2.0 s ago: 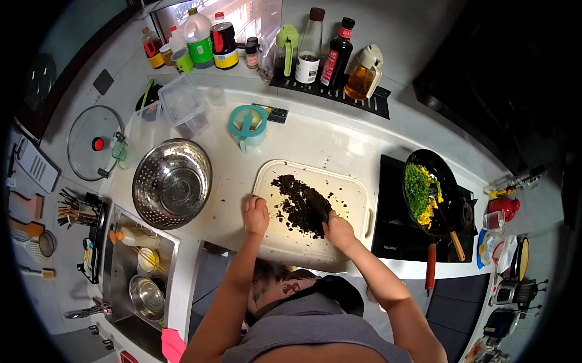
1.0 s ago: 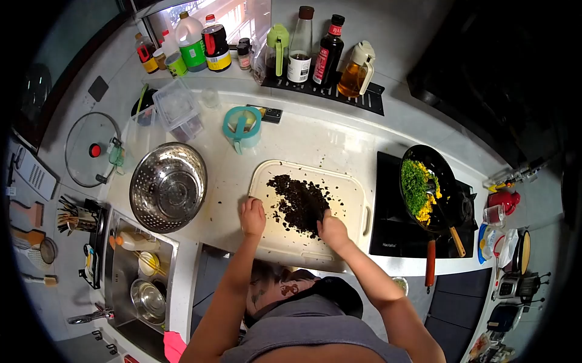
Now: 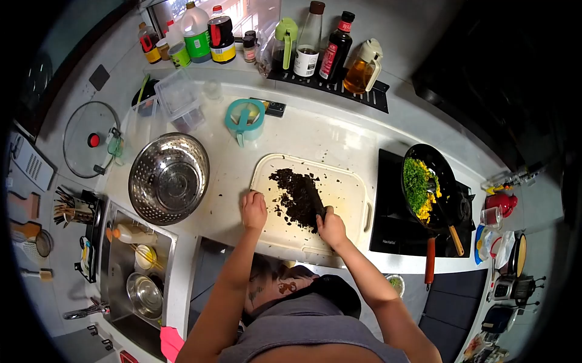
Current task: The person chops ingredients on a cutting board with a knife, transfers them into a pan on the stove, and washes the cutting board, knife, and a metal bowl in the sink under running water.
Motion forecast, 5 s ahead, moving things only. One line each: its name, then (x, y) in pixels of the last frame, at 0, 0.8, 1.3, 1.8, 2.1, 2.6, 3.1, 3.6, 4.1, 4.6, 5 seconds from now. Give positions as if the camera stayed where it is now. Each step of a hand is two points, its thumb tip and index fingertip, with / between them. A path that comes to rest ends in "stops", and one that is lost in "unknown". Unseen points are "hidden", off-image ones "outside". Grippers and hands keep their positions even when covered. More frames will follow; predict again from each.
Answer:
kitchen knife with dark handle: (318, 203) (311, 201) (302, 195) (316, 196) (319, 202) (301, 224) (318, 197) (302, 199) (296, 200) (348, 187) (317, 180)
pile of chopped black fungus: (296, 197) (297, 196) (297, 196) (297, 196) (297, 196) (300, 195) (300, 192) (300, 192) (300, 192) (306, 194) (308, 191)
left hand: (262, 198)/(262, 197) (262, 198)/(262, 197) (263, 198)/(263, 197) (262, 199)/(262, 197) (262, 198)/(262, 196) (262, 198)/(262, 198) (262, 198)/(262, 197) (261, 198)/(262, 197) (262, 198)/(262, 197) (287, 180)/(278, 166) (291, 186)/(296, 183)
right hand: (319, 216)/(327, 213) (312, 213)/(321, 211) (307, 213)/(315, 210) (318, 210)/(326, 207) (321, 213)/(328, 210) (318, 236)/(319, 227) (324, 211)/(331, 205) (310, 216)/(318, 213) (307, 219)/(315, 215) (348, 205)/(355, 205) (324, 196)/(330, 194)

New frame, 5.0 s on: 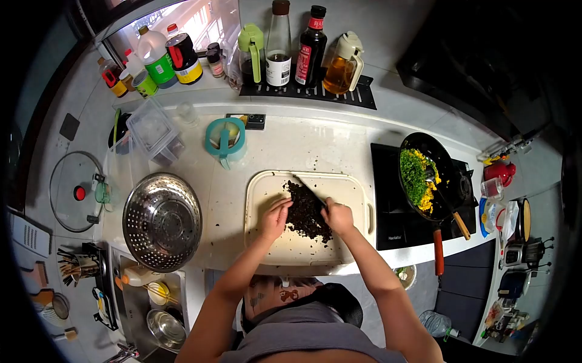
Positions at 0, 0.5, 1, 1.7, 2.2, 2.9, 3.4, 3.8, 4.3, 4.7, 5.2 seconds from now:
kitchen knife with dark handle: (313, 193) (305, 218) (300, 222) (310, 218) (319, 219) (330, 219) (324, 220) (317, 218) (306, 215) (296, 217) (290, 224)
pile of chopped black fungus: (306, 211) (296, 219) (301, 223) stops
left hand: (287, 207)/(291, 202) (284, 228)/(278, 212) (281, 226)/(279, 219) stops
right hand: (323, 209)/(328, 205) (314, 232)/(321, 227) (307, 234)/(314, 228) (316, 233)/(324, 228) (326, 238)/(334, 234) (333, 238)/(341, 237) (328, 236)/(335, 235) (323, 236)/(330, 234) (314, 234)/(321, 231) (306, 236)/(314, 231) (300, 234)/(307, 229)

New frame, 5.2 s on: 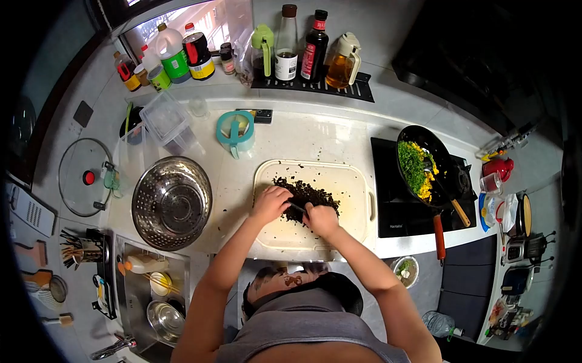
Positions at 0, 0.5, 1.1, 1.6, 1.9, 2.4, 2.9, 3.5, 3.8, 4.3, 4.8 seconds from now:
kitchen knife with dark handle: (296, 206) (308, 194) (304, 185) (305, 219) (310, 213) (314, 202) (311, 209) (303, 188) (304, 190) (312, 198) (315, 206)
left hand: (289, 205)/(291, 196) (302, 193)/(297, 190) (293, 185)/(289, 183) (293, 219)/(289, 216) (301, 211)/(297, 209) (305, 202)/(300, 200) (303, 209)/(298, 206) (294, 191)/(291, 188) (297, 192)/(292, 190) (301, 198)/(301, 195) (301, 206)/(303, 203)
right hand: (305, 215)/(311, 211) (317, 202)/(318, 197) (314, 190)/(315, 185) (317, 224)/(319, 220) (320, 218)/(324, 215) (323, 206)/(326, 204) (321, 216)/(325, 214) (316, 193)/(316, 192) (318, 194)/(317, 192) (321, 202)/(323, 200) (321, 211)/(325, 209)

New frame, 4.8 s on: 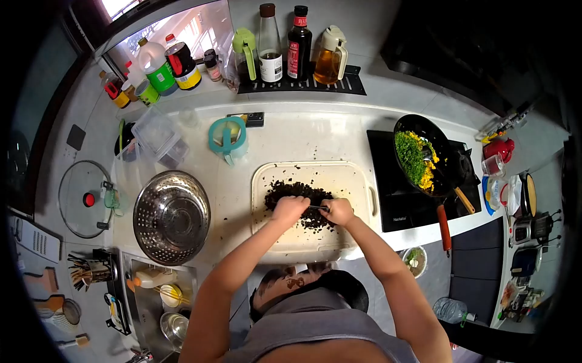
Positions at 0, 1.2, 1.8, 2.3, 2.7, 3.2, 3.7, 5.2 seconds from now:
kitchen knife with dark handle: (315, 207) (299, 186) (305, 192) (299, 195) (301, 198) (306, 203) (297, 185) (313, 201)
left hand: (301, 208)/(303, 205) (290, 188)/(285, 186) (296, 193)/(292, 191) (290, 197)/(285, 194) (293, 200)/(287, 199) (297, 204)/(292, 201) (285, 189)/(284, 186) (305, 200)/(301, 196)
right hand: (321, 211)/(325, 209) (312, 191)/(312, 188) (317, 197)/(317, 194) (311, 197)/(313, 196) (315, 200)/(316, 199) (317, 207)/(319, 204) (308, 190)/(311, 186) (326, 205)/(327, 205)

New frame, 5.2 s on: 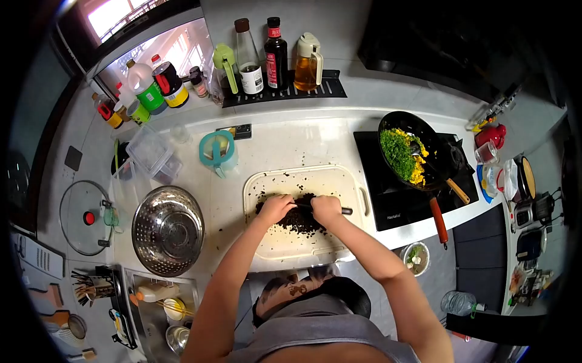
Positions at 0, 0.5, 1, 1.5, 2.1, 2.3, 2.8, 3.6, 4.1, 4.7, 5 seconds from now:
kitchen knife with dark handle: (303, 206) (309, 200) (307, 194) (299, 212) (288, 214) (295, 210) (297, 212) (271, 216) (311, 228) (306, 208) (313, 210)
pile of chopped black fungus: (299, 216) (299, 216) (299, 216) (299, 216) (299, 216) (299, 216) (299, 216) (299, 214) (303, 209) (303, 199) (303, 199)
left hand: (295, 206)/(290, 202) (301, 200)/(296, 197) (300, 197)/(294, 195) (288, 211)/(282, 208) (281, 215)/(276, 212) (287, 212)/(282, 210) (288, 213)/(282, 210) (245, 225)/(244, 221) (261, 219)/(261, 216) (296, 216)/(295, 203) (305, 210)/(299, 207)
right hand: (316, 209)/(317, 209) (322, 202)/(323, 200) (323, 199)/(323, 198) (311, 216)/(312, 214) (303, 215)/(304, 215) (307, 211)/(310, 210) (309, 214)/(311, 214) (277, 229)/(281, 230) (330, 236)/(332, 231) (319, 208)/(320, 205) (322, 211)/(325, 208)

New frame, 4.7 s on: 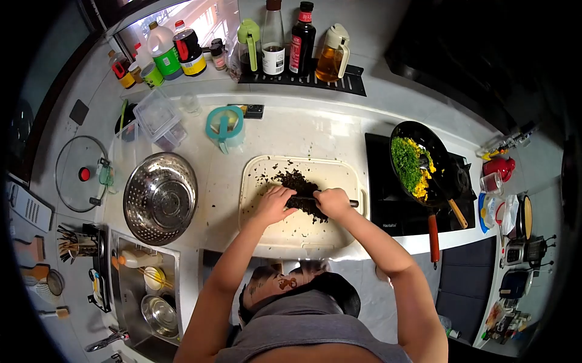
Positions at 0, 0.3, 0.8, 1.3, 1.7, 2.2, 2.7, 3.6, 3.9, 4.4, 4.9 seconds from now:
kitchen knife with dark handle: (305, 200) (311, 203) (312, 189) (302, 191) (303, 175) (294, 181) (297, 183) (314, 208) (322, 209) (324, 199) (326, 191)
left hand: (293, 205)/(294, 192) (303, 201)/(297, 197) (303, 190)/(298, 188) (294, 190)/(287, 187) (294, 176)/(289, 173) (288, 181)/(282, 176) (289, 185)/(283, 181) (304, 208)/(299, 204) (313, 208)/(308, 204) (316, 199)/(311, 195) (281, 186)/(277, 174)
right hand: (318, 202)/(320, 199) (320, 206)/(323, 203) (322, 194)/(324, 191) (315, 193)/(317, 193) (314, 179)/(315, 177) (311, 186)/(310, 187) (310, 188)/(312, 188) (326, 212)/(330, 209) (329, 214)/(334, 211) (332, 205)/(333, 201) (337, 204)/(343, 203)

